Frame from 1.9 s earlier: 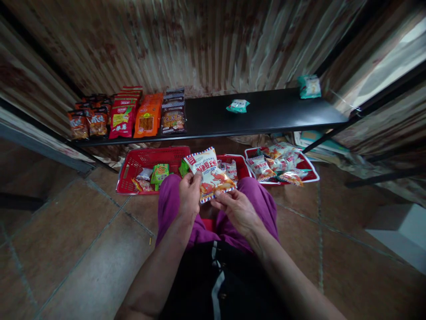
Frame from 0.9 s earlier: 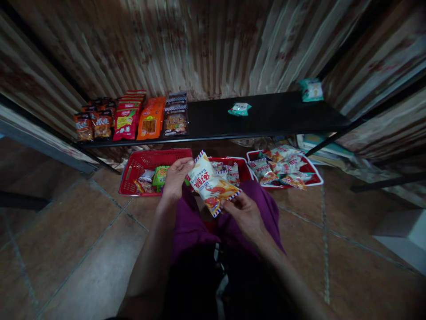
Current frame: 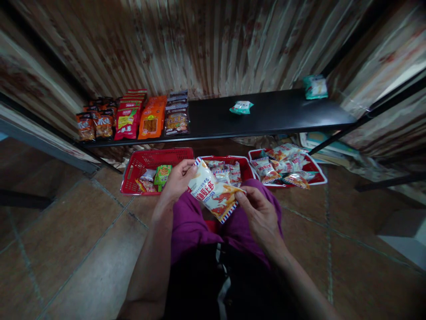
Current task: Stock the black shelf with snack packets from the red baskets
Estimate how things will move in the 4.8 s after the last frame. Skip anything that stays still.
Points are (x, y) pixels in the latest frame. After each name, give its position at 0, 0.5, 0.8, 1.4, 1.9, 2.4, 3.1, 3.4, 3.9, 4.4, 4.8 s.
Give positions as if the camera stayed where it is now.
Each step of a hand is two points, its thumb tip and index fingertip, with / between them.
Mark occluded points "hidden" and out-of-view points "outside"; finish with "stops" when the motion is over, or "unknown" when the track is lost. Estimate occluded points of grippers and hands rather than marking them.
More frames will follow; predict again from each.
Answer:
white and yellow snack packet with striped edges: (214, 191) (214, 192) (214, 192) (220, 190) (226, 180) (212, 181) (224, 180) (225, 179) (225, 182) (230, 190) (236, 186)
left hand: (201, 168)/(199, 166) (197, 162)/(195, 170) (198, 161)/(195, 170) (201, 163)/(199, 167) (216, 172)/(220, 169) (208, 170)/(207, 166) (221, 178)/(221, 173) (221, 178)/(223, 177) (219, 179)/(220, 179) (224, 187)/(225, 184) (232, 198)/(231, 186)
right hand: (237, 194)/(238, 193) (239, 195)/(240, 197) (240, 193)/(239, 193) (235, 192)/(229, 190) (235, 202)/(228, 184) (230, 209)/(221, 189) (237, 192)/(237, 182) (237, 192)/(237, 181) (239, 189)/(238, 178) (246, 177)/(243, 178) (252, 172)/(252, 177)

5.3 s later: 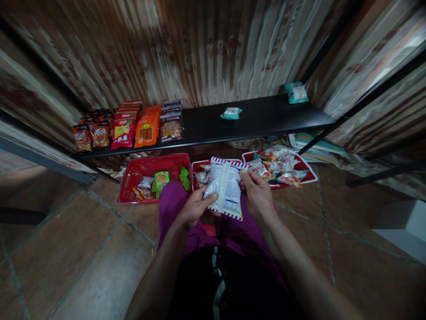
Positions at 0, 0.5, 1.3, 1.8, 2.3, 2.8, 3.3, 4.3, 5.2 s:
white and yellow snack packet with striped edges: (226, 188) (213, 179) (212, 180) (210, 181) (209, 173) (232, 174) (226, 180) (215, 182) (218, 182)
left hand: (220, 194)/(221, 189) (212, 185)/(210, 183) (209, 183)/(209, 181) (209, 184)/(209, 181) (205, 179)/(207, 178) (218, 183)/(216, 180) (209, 175)/(207, 173) (203, 172)/(200, 174) (212, 176)/(209, 174)
right hand: (240, 171)/(238, 175) (225, 185)/(228, 174) (226, 186)/(229, 177) (227, 190)/(219, 181) (213, 203)/(216, 180) (243, 183)/(242, 179) (237, 188)/(236, 186) (230, 194)/(229, 192) (236, 192)/(232, 190)

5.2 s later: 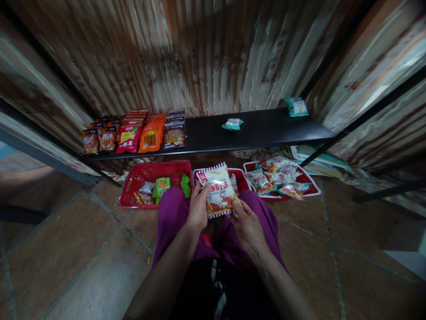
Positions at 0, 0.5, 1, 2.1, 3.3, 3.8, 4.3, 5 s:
white and yellow snack packet with striped edges: (217, 190) (219, 190) (222, 193) (211, 139) (196, 116) stops
left hand: (212, 184)/(209, 182) (215, 186)/(212, 183) (218, 188)/(216, 185) (206, 144)/(203, 140) (199, 129)/(195, 120) (199, 127)/(196, 121) (200, 127)/(196, 122) (202, 137)/(204, 133)
right hand: (234, 201)/(231, 199) (234, 201)/(232, 199) (234, 201)/(232, 196) (217, 143)/(217, 146) unknown

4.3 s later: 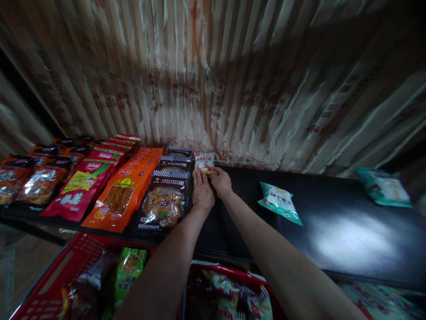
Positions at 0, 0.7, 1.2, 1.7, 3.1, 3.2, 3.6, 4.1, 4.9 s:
left hand: (210, 185)/(204, 173) (213, 219)/(219, 207) unknown

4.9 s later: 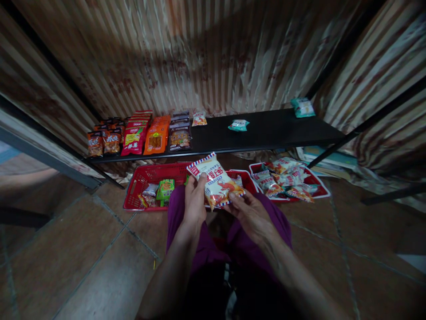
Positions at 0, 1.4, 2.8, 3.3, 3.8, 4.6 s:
white and yellow snack packet with striped edges: (215, 181) (216, 186) (223, 189) (227, 187) (225, 188) (231, 181)
right hand: (229, 194)/(231, 190) (226, 203)/(226, 197) (248, 198)/(251, 197) (256, 198)/(258, 195) (255, 203)/(255, 201) (255, 203)/(250, 199)

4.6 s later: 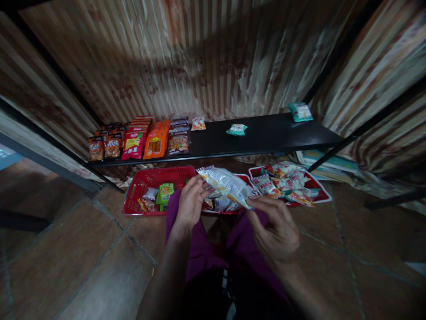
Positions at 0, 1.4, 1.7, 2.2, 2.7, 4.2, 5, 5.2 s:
white and yellow snack packet with striped edges: (226, 186) (216, 191) (216, 192) (216, 191) (220, 188) (219, 189) (229, 191) (228, 190)
left hand: (204, 181)/(202, 179) (196, 174)/(197, 178) (194, 175)/(195, 179) (196, 174)/(198, 179) (213, 182)/(211, 178) (216, 186)/(214, 179) (237, 189)/(232, 181) (234, 186)/(228, 179)
right hand: (250, 208)/(245, 204) (223, 212)/(222, 219) (225, 213)/(225, 223) (225, 213)/(226, 225) (227, 211)/(226, 219) (248, 207)/(250, 196) (243, 209)/(240, 189) (240, 205)/(237, 186)

